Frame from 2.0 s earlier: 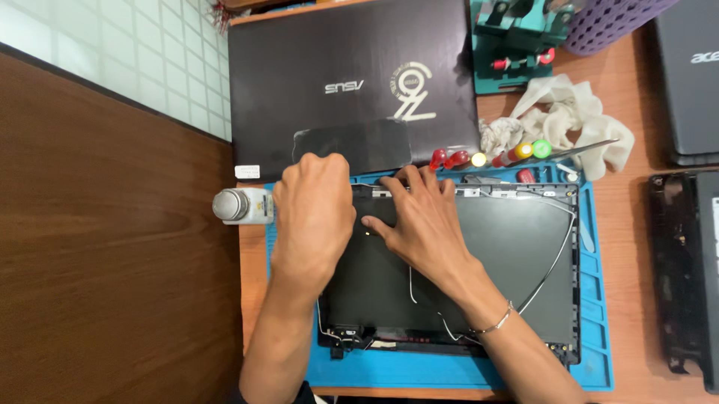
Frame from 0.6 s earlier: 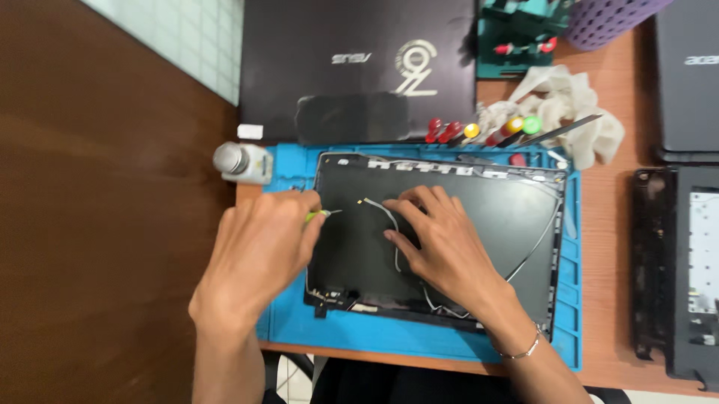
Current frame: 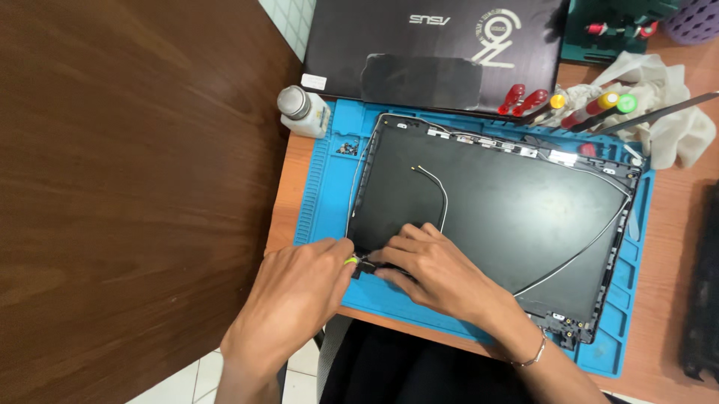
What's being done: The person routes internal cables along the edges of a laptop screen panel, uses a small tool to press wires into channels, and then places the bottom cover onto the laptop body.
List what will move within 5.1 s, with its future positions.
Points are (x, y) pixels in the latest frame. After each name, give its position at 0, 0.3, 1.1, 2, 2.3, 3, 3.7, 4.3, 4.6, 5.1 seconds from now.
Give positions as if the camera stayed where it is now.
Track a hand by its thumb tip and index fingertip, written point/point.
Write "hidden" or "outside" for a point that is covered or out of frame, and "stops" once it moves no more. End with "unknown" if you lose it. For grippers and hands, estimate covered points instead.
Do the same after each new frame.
left hand: (352, 264)/(335, 269) (348, 264)/(335, 269) (348, 264)/(351, 266) (356, 270)/(358, 267) (344, 266)/(352, 263) (358, 266)/(360, 265) (348, 274)/(356, 261) (350, 261)/(344, 268) (351, 277)/(358, 268) (341, 260)/(345, 257)
right hand: (381, 279)/(375, 261) (386, 278)/(387, 269) (390, 277)/(387, 267) (388, 275)/(392, 267) (391, 276)/(388, 266) (393, 275)/(388, 265) (391, 276)/(389, 268) (393, 276)/(389, 269) (391, 278)/(389, 270) (390, 275)/(386, 264)

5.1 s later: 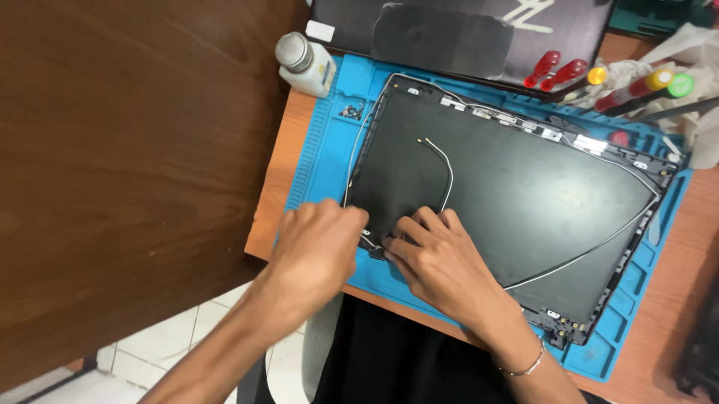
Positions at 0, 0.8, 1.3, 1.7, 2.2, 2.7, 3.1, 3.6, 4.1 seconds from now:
left hand: (344, 237)/(349, 235) (354, 241)/(358, 244) (345, 241)/(344, 241) (341, 251)/(355, 244) (351, 238)/(355, 234) (339, 235)/(343, 239) (348, 231)/(351, 225) (356, 225)/(363, 228) (341, 232)/(349, 223)

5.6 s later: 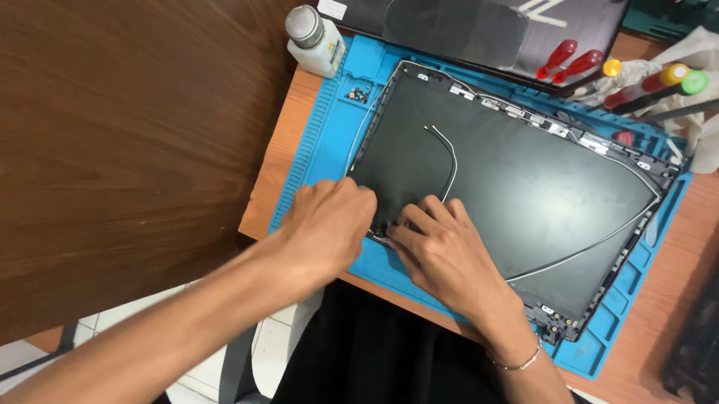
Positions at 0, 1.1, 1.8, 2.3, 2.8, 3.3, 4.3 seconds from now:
lime green screwdriver: hidden hidden hidden hidden hidden (341, 214) (692, 164)
left hand: (348, 221)/(348, 224) (337, 232)/(349, 223) (347, 217)/(334, 217) (347, 218)/(346, 221) (333, 222)/(323, 229) (350, 226)/(345, 205) outside
right hand: (396, 247)/(395, 237) (395, 250)/(393, 240) (392, 249)/(394, 244) (392, 255)/(392, 244) (389, 254)/(391, 246) (428, 259)/(433, 247) (677, 252)/(701, 228)

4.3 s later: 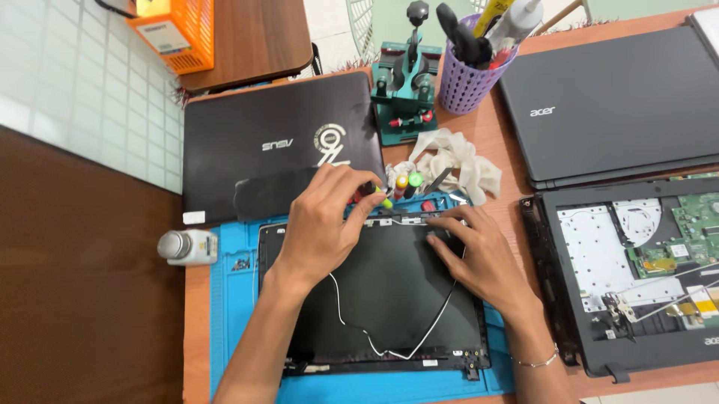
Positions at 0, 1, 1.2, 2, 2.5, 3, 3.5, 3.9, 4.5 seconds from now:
lime green screwdriver: (382, 200) (382, 188) stops
left hand: (380, 196)/(374, 184) (388, 176)/(384, 163) (387, 178)/(385, 166) (377, 183)/(368, 148) (247, 265)/(252, 257) (253, 301)/(258, 286) (257, 315)/(250, 304) (265, 315)/(254, 304) (249, 309)/(246, 295)
right hand: (431, 241)/(430, 220) (451, 229)/(453, 214) (452, 226)/(455, 215) (464, 223)/(459, 214) (457, 216)/(453, 211) (457, 220)/(456, 214) (461, 247)/(478, 232) (457, 251)/(474, 234) (465, 239)/(472, 233)

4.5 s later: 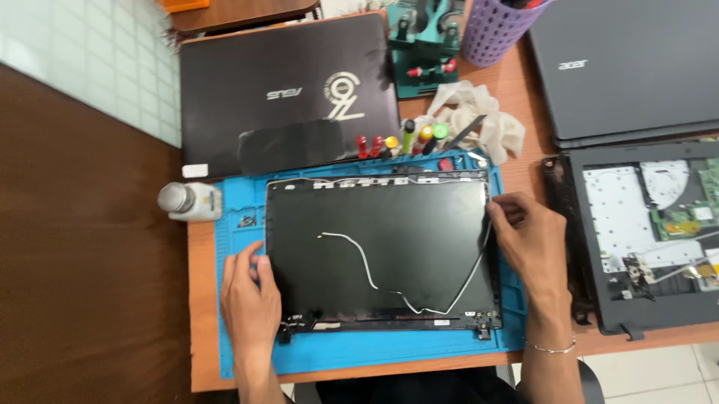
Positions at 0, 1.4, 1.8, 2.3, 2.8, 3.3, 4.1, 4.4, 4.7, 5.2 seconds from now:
black laptop screen panel: (382, 252) (379, 253) (380, 256) (383, 253) (386, 257) (393, 253) (388, 245) (393, 246) (387, 252) (461, 256)
thin gray webcam cable: (265, 219) (280, 222) (265, 260) (266, 249) (339, 245) (277, 226) (270, 220) (272, 224) (259, 225) (302, 198)
white antenna cable: (446, 312) (417, 327) (413, 328) (418, 324) stops
left hand: (263, 257)/(259, 243) (267, 235)/(259, 246) (259, 283)/(263, 289) (275, 267)/(282, 269) (353, 268)/(351, 263) (273, 251)/(289, 251) (270, 260)/(268, 246) (266, 263)/(270, 251) (264, 264)/(265, 258) (301, 247)/(299, 245)
right hand: (490, 205)/(497, 200) (459, 223)/(468, 219) (452, 228)/(461, 222) (455, 229)/(463, 223) (458, 228)/(471, 218) (492, 227)/(510, 209) (498, 239)/(500, 215) (504, 242)/(504, 213) (517, 248)/(516, 216) (665, 275)/(666, 237)

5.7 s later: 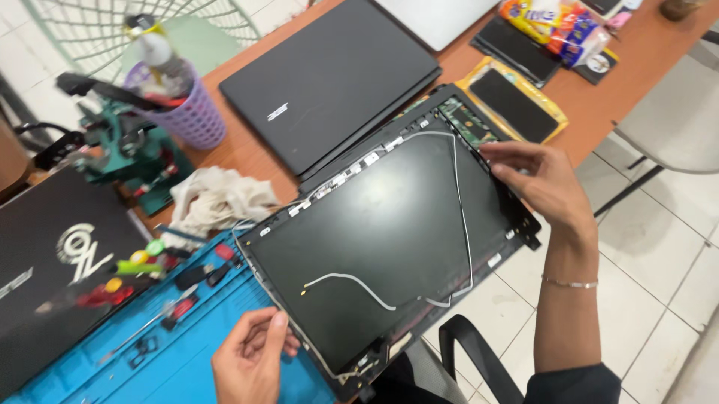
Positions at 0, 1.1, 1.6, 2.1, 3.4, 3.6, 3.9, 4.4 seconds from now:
black laptop screen panel: (388, 241) (419, 178) stops
thin gray webcam cable: (264, 286) (317, 200) (318, 208) (319, 212) (324, 219) (324, 219) (324, 219) hidden
left hand: (281, 318)/(282, 312) (332, 227)/(335, 232) (331, 239)/(335, 243) (338, 243)/(326, 233) (327, 253)/(320, 240) (308, 255)/(301, 241) (275, 235)/(271, 223) (269, 191)/(264, 184)
right hand: (495, 170)/(486, 151) (501, 130)/(487, 108) (500, 126)/(487, 107) (491, 127)/(483, 108) (484, 118)/(482, 98) (476, 111)/(475, 92) (446, 89)/(442, 69) (406, 42)/(413, 30)

